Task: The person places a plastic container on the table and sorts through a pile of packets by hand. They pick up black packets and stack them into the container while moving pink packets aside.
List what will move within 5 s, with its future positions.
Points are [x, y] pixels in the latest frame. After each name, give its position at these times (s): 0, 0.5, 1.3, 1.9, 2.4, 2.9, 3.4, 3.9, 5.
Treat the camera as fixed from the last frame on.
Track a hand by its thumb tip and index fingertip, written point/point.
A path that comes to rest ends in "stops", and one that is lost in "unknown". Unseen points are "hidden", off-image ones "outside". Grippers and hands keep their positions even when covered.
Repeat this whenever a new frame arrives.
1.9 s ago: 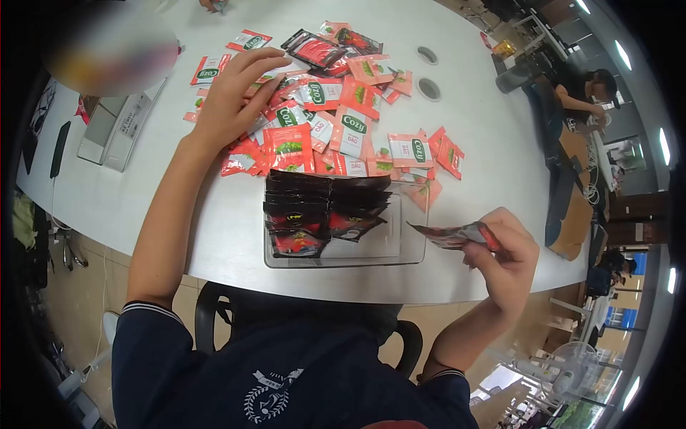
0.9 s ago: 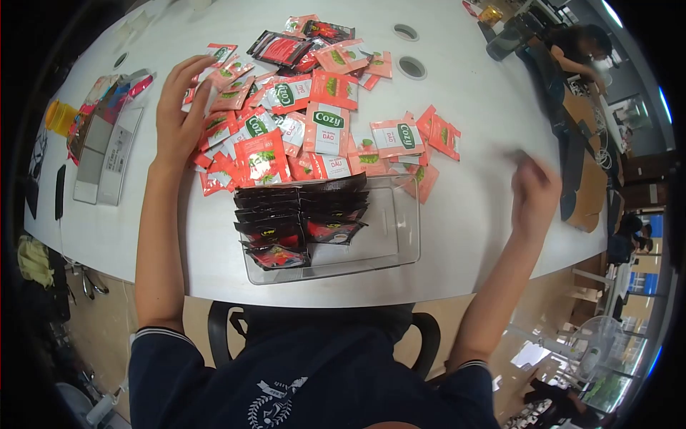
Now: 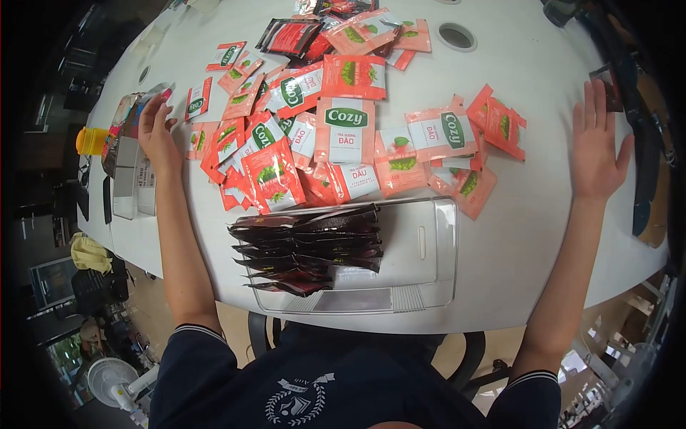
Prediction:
black and red packet: [608, 92] [608, 92] [576, 104] [380, 253] [447, 295] [377, 318] [367, 263] [340, 290] [330, 297]
black and red packet: [290, 36] [290, 36] [290, 36] [290, 36] [290, 36] [290, 36] [290, 36] [290, 36] [339, 131]
left hand: [163, 107]/[158, 96] [163, 115]/[161, 104] [168, 112]/[167, 97] [171, 112]/[173, 94] [107, 209]/[89, 151] [312, 363]/[324, 356] [317, 286]/[311, 282] [297, 301]/[279, 273] [250, 303]/[263, 194]
right hand: [631, 134]/[606, 90] [641, 155]/[611, 101] [594, 133]/[587, 118] [370, 271]/[377, 269] [404, 379]/[407, 322] [378, 347]/[379, 322] [372, 281]/[396, 277] [368, 291]/[404, 283] [340, 308]/[354, 247]

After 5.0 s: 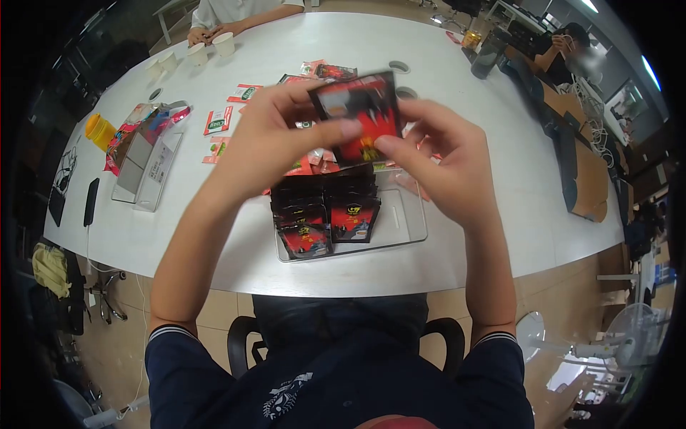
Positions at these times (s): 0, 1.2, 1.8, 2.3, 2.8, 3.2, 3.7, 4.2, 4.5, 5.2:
black and red packet: [359, 118] [362, 220] [356, 228] [355, 228] [355, 228] [355, 228] hidden hidden hidden hidden
black and red packet: hidden [278, 94] [278, 94] [300, 87] [308, 75] [392, 149] [362, 228] [357, 229] [359, 228] [352, 234]
left hand: [356, 128]/[356, 106] [303, 208]/[301, 166] [287, 197]/[283, 159] [310, 99]/[313, 82] [309, 83]/[298, 68] [385, 155]/[391, 122] [347, 227]/[348, 207] [333, 228]/[340, 210] [335, 226]/[341, 208] [262, 108]/[260, 91]
right hand: [384, 143]/[386, 124] [384, 218]/[381, 196] [370, 226]/[374, 199] [430, 129]/[438, 128] [451, 130]/[453, 130] [398, 175]/[404, 147] [371, 240]/[388, 227] [363, 246]/[378, 224] [366, 246]/[382, 225] [432, 135]/[433, 123]

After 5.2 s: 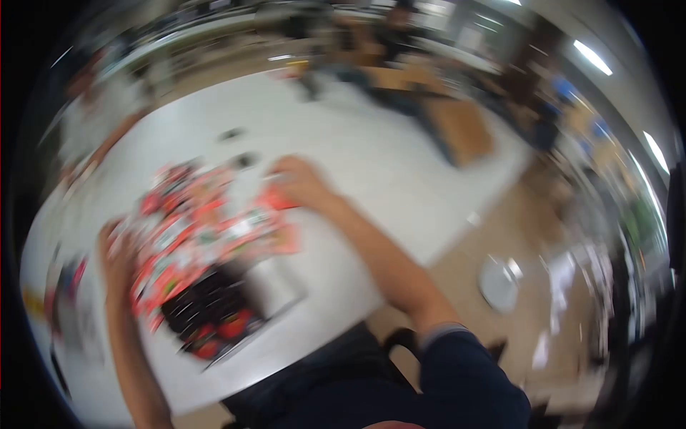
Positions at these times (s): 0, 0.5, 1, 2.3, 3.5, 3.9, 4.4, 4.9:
black and red packet: [151, 204] [151, 204] [150, 208] [181, 188] [250, 259] [251, 263] [246, 260] [241, 263]
left hand: [133, 240]/[125, 224] [144, 219]/[140, 189] [146, 222]/[148, 206] [145, 184]/[147, 187] [144, 207]/[150, 205] [135, 214]/[136, 210] [142, 220]/[141, 212] [143, 220]/[142, 212]
right hand: [275, 188]/[272, 176] [261, 190]/[259, 183] [260, 194]/[260, 189] [204, 198]/[206, 162] [245, 245]/[242, 236] [249, 247]/[246, 235] [249, 243]/[245, 235] [252, 253]/[246, 246]

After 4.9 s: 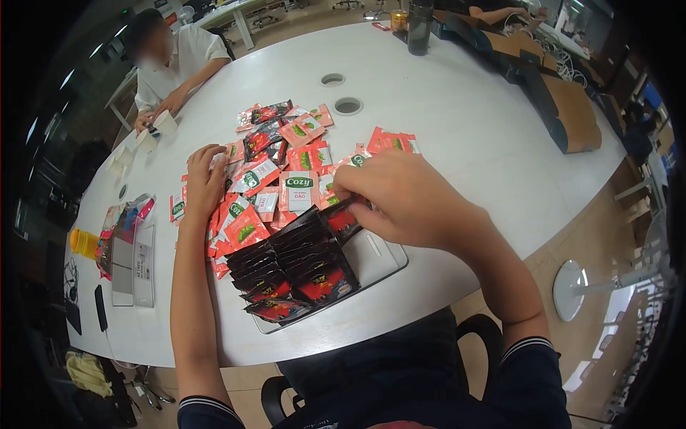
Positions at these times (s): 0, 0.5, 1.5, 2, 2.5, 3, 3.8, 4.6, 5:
black and red packet: [263, 138] [263, 138] [266, 137] [248, 139] [335, 194] [362, 209] [347, 214] [355, 217] [349, 214]
black and red packet: hidden hidden hidden hidden hidden hidden hidden [276, 149] [242, 132]
left hand: [222, 159]/[222, 151] [225, 160]/[222, 150] [263, 167]/[257, 137] [226, 145]/[236, 128] [271, 191]/[297, 169] [231, 145]/[236, 115] [226, 145]/[234, 110] [274, 162]/[270, 155] [235, 129]/[231, 123]
right hand: [359, 207]/[354, 197] [361, 212]/[354, 195] [367, 151]/[365, 132] [380, 136]/[377, 125] [339, 197]/[326, 172] [372, 215]/[365, 195] [348, 233]/[320, 185] [370, 168]/[369, 141] [342, 232]/[324, 195]

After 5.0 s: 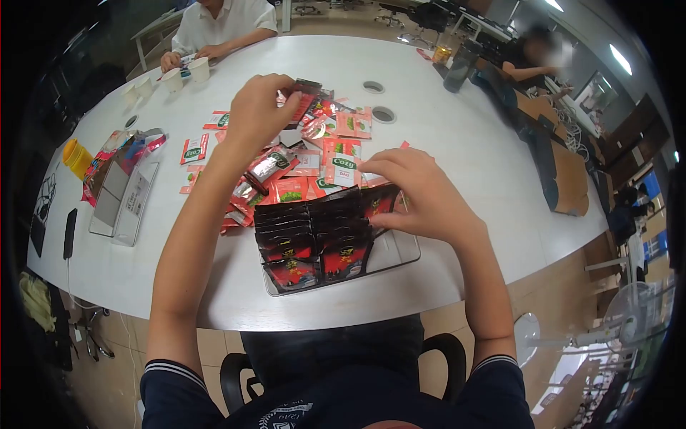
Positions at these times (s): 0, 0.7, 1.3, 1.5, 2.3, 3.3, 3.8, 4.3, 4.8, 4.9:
black and red packet: [381, 204] [382, 205] [398, 209] hidden hidden hidden hidden hidden hidden hidden
black and red packet: [300, 101] [314, 92] [412, 163] [428, 194] [388, 214] [380, 215] [378, 209] [376, 214] stops
left hand: [297, 95]/[292, 89] [313, 76]/[311, 75] [372, 171]/[385, 164] [382, 237]/[415, 198] [326, 139]/[349, 91] [307, 122]/[323, 83] [293, 114]/[315, 80] [315, 113]/[329, 76] [309, 103]/[317, 76] [307, 101]/[316, 74]
right hand: [374, 216]/[370, 179] [381, 221]/[378, 185] [441, 137]/[407, 134] [439, 167]/[427, 146] [399, 206]/[395, 195] [383, 227]/[378, 193] [381, 215]/[375, 183] [379, 231]/[372, 184] [376, 233]/[369, 182] [377, 238]/[367, 175]

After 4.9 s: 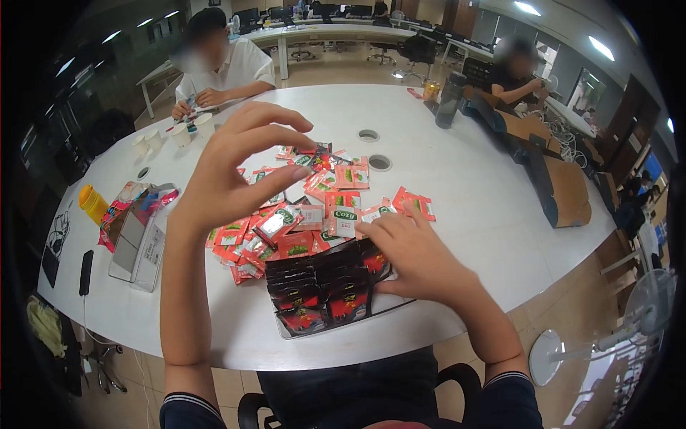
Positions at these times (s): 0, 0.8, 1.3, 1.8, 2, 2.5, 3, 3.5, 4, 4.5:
black and red packet: hidden [302, 204] [299, 214] [294, 186] [288, 161] [381, 172] [384, 251] [386, 259] [385, 263] [379, 266]
left hand: [300, 174]/[305, 149] [305, 207]/[305, 190] [309, 210]/[302, 206] [291, 165]/[282, 167] [275, 128]/[268, 136] [361, 211]/[365, 178] [376, 269]/[381, 201] [370, 253]/[368, 243] [371, 257]/[365, 249] [374, 260]/[368, 241]
right hand: [378, 282]/[363, 228] [409, 207]/[410, 193] [409, 207]/[410, 196] [412, 204]/[415, 194] [411, 194]/[413, 182] [403, 174]/[400, 161] [401, 250]/[398, 232] [396, 262]/[400, 247] [382, 284]/[375, 217] [381, 282]/[378, 236]

